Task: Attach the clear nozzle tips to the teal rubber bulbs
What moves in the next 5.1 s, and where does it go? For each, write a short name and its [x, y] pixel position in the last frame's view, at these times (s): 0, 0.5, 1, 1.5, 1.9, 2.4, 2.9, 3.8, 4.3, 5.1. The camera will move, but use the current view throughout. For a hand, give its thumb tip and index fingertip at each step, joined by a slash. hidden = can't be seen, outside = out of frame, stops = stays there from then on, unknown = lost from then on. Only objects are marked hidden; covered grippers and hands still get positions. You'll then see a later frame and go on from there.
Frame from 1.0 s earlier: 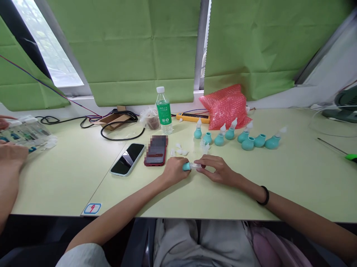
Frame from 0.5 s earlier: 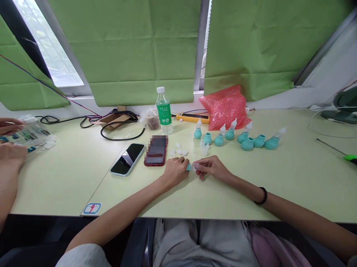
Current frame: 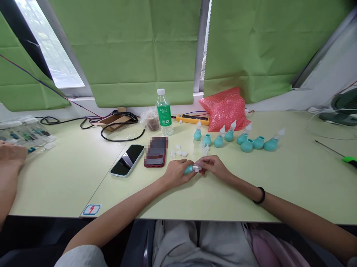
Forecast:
teal rubber bulb: [189, 170] [187, 167] [185, 166] [185, 167] [186, 169] [187, 169] [185, 160] [185, 139] stops
clear plastic nozzle base: [196, 168] [195, 166] [193, 164] [195, 165] [195, 166] [194, 166] [193, 152] [185, 132] stops
translucent white nozzle tip: [185, 154] [193, 153] [202, 152] [202, 162] [200, 164] [199, 164] [197, 146] [186, 127] stops
left hand: [196, 172]/[195, 166] [198, 171]/[196, 164] [197, 167]/[193, 169] [198, 170]/[196, 164] [197, 172]/[193, 164] [197, 173]/[193, 165] [191, 161]/[189, 148] [183, 160]/[187, 157] [185, 162]/[185, 164] [187, 155]/[190, 153]
right hand: [199, 162]/[195, 165] [188, 158]/[183, 152] [205, 155]/[200, 150] [207, 165]/[199, 159] [205, 165]/[197, 161] [204, 165]/[196, 161] [200, 144]/[197, 147] [204, 140]/[200, 139] [199, 152]/[196, 147] [197, 156]/[194, 149]

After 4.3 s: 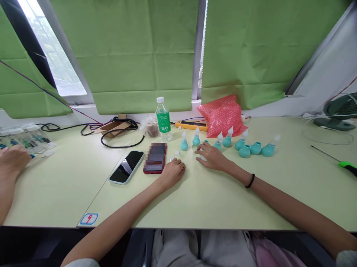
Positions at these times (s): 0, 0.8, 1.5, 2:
clear plastic nozzle base: hidden [197, 160] [194, 166] [195, 167]
small clear nozzle insert: hidden [185, 159] [189, 164] [191, 165]
left hand: [184, 169]/[184, 170] [186, 161]/[188, 159] [190, 167]/[192, 164] [191, 166]/[193, 164]
right hand: [198, 158]/[195, 153] [195, 162]/[193, 155] [196, 170]/[192, 162] [196, 171]/[192, 162]

